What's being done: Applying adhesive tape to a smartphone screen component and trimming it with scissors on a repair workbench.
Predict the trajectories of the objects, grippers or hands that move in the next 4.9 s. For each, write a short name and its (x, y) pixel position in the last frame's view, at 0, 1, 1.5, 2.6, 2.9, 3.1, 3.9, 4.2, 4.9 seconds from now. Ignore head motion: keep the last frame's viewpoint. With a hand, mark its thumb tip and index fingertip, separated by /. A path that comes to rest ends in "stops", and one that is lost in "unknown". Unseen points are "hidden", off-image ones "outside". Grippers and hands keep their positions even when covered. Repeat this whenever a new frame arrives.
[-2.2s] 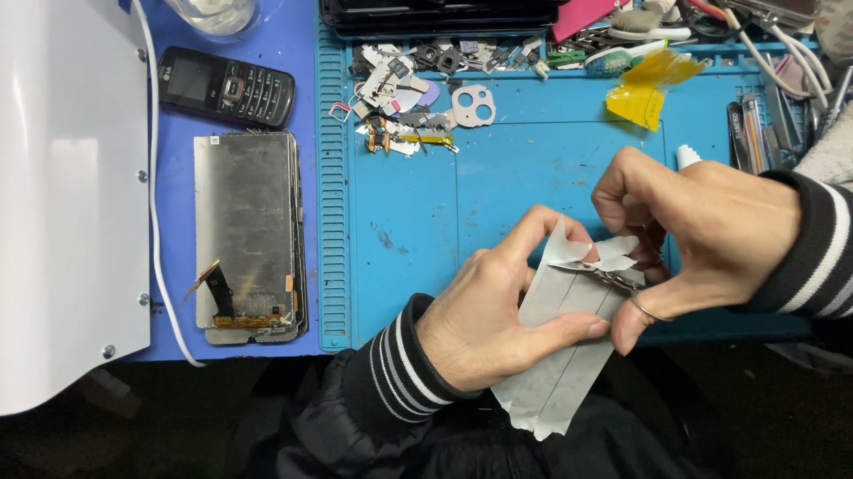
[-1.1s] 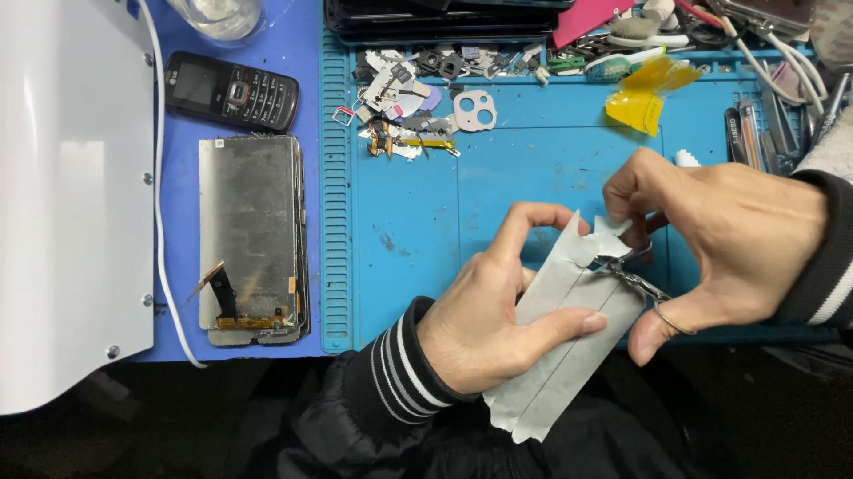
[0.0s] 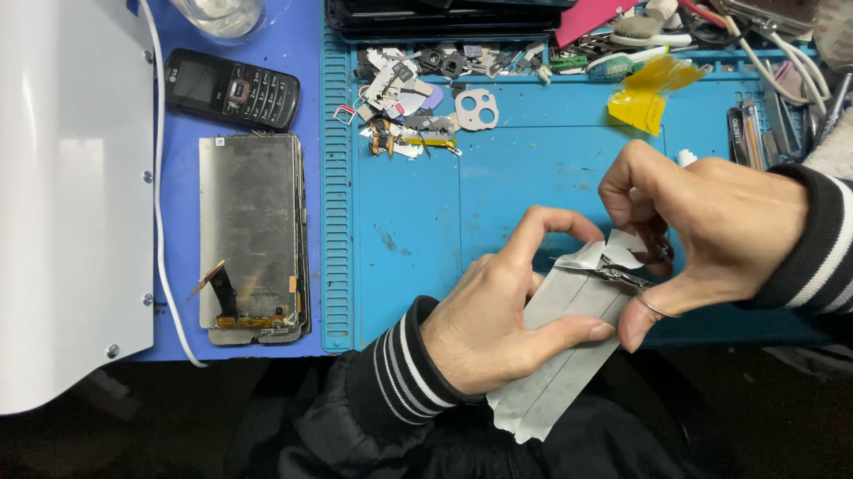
screen component covered in grey tape: (557, 343) (569, 341) (570, 340) (589, 344) (589, 341) (566, 331) (525, 282) stops
small metal scissors: (621, 275) (649, 264) (650, 260) (667, 245) (675, 232) (694, 212) (645, 297) (652, 314) (700, 222)
grey tape scrap: (606, 250) (613, 241) (612, 238) (595, 230) (604, 216) (627, 192) (595, 293) (600, 334) (535, 209)
left hand: (593, 334)/(586, 234) (593, 333)/(595, 237) (592, 332)/(594, 233) (603, 351)/(592, 227) (604, 348)/(595, 216) (577, 313)/(561, 210) (628, 324)/(636, 284) (594, 339)/(631, 336) (511, 238)/(513, 209)
right hand: (639, 348)/(630, 216) (673, 339)/(662, 198) (677, 328)/(664, 194) (669, 315)/(612, 219) (686, 299)/(631, 215) (705, 289)/(666, 193) (651, 369)/(620, 295) (672, 395)/(608, 304) (681, 278)/(677, 191)

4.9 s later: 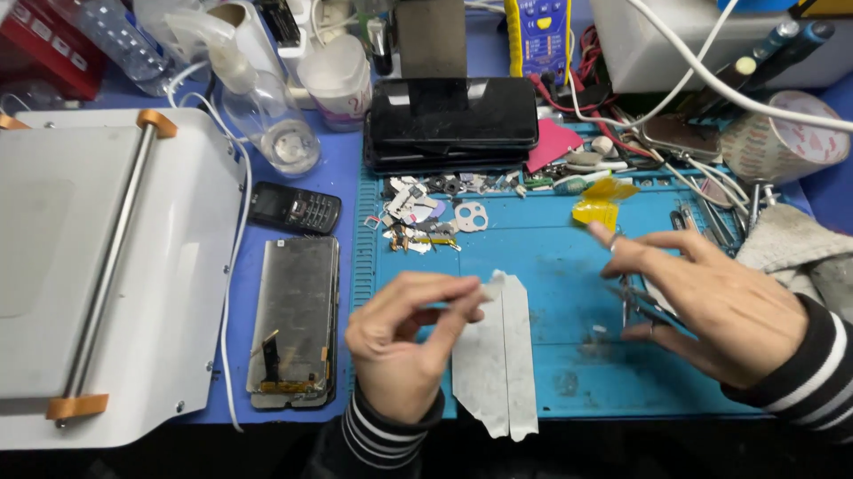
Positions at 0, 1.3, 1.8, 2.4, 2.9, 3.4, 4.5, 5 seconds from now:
small metal scissors: (640, 303) (610, 291) stops
grey tape scrap: (490, 287) (495, 292) hidden hidden hidden (527, 329) hidden hidden
left hand: (478, 310)/(474, 287) (490, 308)/(476, 291) (519, 333)/(527, 315) (525, 329)/(535, 306) (538, 351)/(538, 336) (511, 331)/(520, 326) (513, 332)/(517, 322) (506, 336)/(528, 309)
right hand: (638, 351)/(609, 278) (629, 314)/(628, 259) (534, 326)/(525, 303) (528, 338)/(534, 302) (540, 328)/(544, 306) (535, 333)/(522, 314) (520, 359)/(525, 305) (543, 328)/(546, 298)

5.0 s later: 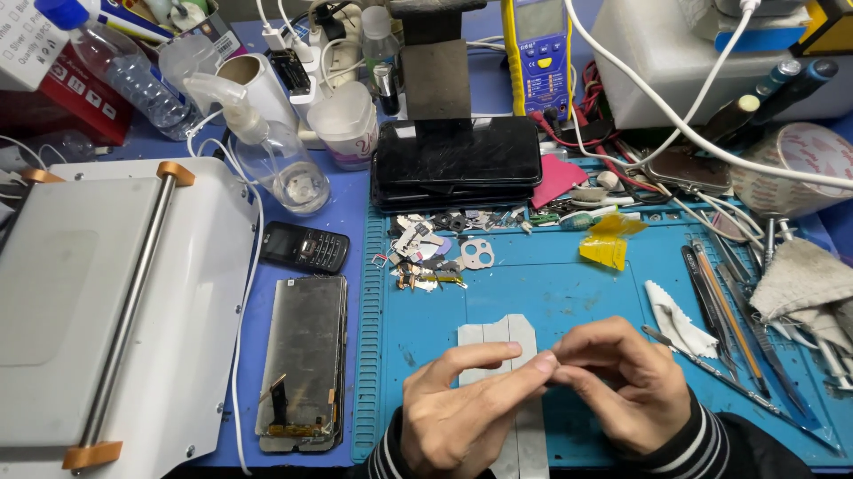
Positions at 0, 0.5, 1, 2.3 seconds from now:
left hand: (523, 391)/(544, 365) (517, 388)/(538, 364) (530, 379)/(537, 372) (528, 367)/(528, 355)
right hand: (564, 379)/(566, 347) (560, 411)/(565, 351) (556, 400)/(553, 347) (542, 394)/(538, 351)

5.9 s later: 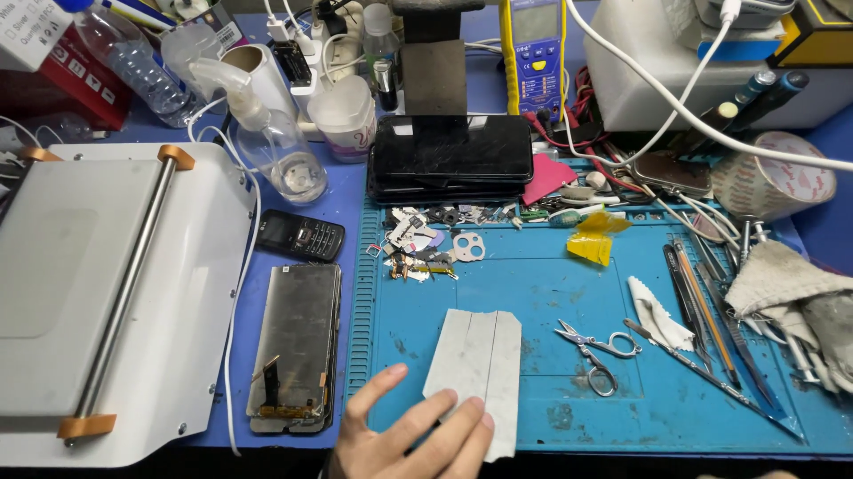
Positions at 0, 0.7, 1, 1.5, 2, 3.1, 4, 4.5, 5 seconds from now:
screen component covered in grey tape: (475, 379) (538, 451) (532, 343) (500, 361) (491, 369) (505, 366) (474, 369) (468, 365) (477, 370)
small metal scissors: (594, 351) (594, 351) hidden hidden hidden hidden (568, 343) (563, 354) (610, 315)
left hand: (480, 419)/(495, 424) outside/(529, 440) (440, 310)/(477, 273) (468, 326)/(471, 303) (441, 314)/(456, 331) (413, 306)/(461, 304) (468, 325)/(486, 293) (466, 327)/(486, 296) (489, 347)/(492, 332)
right hand: (817, 477)/(784, 458) (557, 442)/(535, 418) (564, 340)/(569, 316) (540, 381)/(551, 347) (535, 389)/(543, 354) (542, 375)/(547, 347) (601, 386)/(589, 344) (619, 387)/(597, 351) (628, 350)/(614, 304)

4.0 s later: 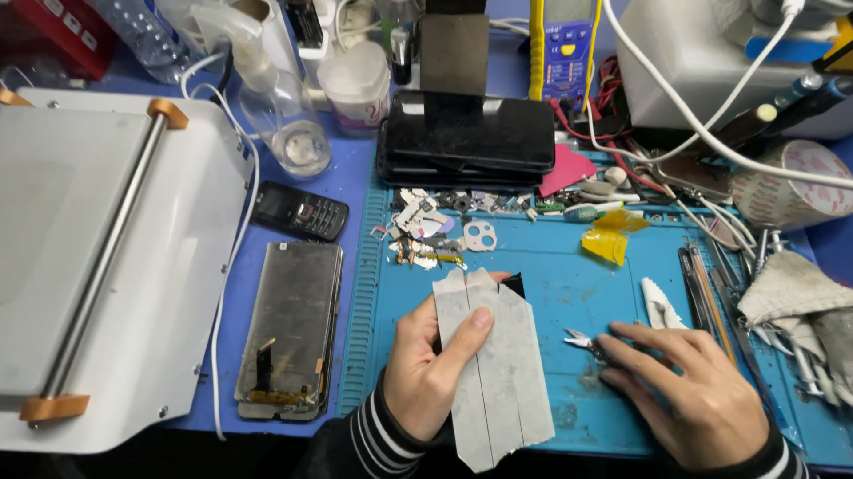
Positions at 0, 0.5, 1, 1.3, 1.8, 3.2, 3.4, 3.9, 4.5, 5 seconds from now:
screen component covered in grey tape: (493, 369) (490, 365) (498, 370) (500, 379) (509, 376) (525, 386) (533, 389) stops
small metal scissors: (589, 345) (580, 354) (640, 318) (605, 282) (576, 288) (631, 346) (615, 349) (600, 348) stops
left hand: (488, 319)/(507, 284) (486, 321)/(508, 288) (508, 345)/(510, 327) (514, 352)/(514, 337) (524, 359)/(520, 351) (544, 367)/(555, 333) (554, 372)/(557, 346) (554, 375)/(557, 353) stops
right hand: (610, 387)/(603, 343) (628, 389)/(609, 350) (646, 354)/(636, 304) (571, 327)/(598, 293) (553, 339)/(576, 307) (640, 426)/(645, 355) (617, 432)/(649, 361) (599, 424)/(621, 349) (600, 427)/(623, 355) (604, 427)/(625, 358)

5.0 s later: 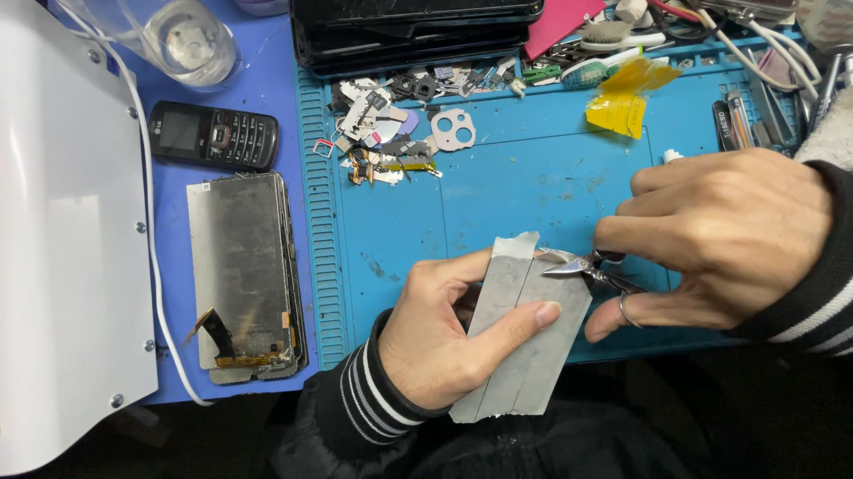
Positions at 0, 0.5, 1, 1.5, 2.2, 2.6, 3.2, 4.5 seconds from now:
small metal scissors: (596, 271) (604, 270) (609, 266) (665, 230) (627, 280) (604, 270) (601, 281) (610, 276)
left hand: (543, 316)/(551, 281) (543, 321)/(544, 300) (541, 321)/(543, 300) (532, 310)/(539, 281) (542, 312)/(532, 311) (545, 312)/(531, 316) (548, 324)/(546, 311) (548, 320)/(541, 316)
right hand: (605, 338)/(631, 259) (631, 346)/(644, 276) (636, 331)/(641, 270) (657, 315)/(669, 213) (631, 369)/(674, 284) (596, 348)/(642, 248) (606, 368)/(581, 239) (597, 343)/(612, 241)

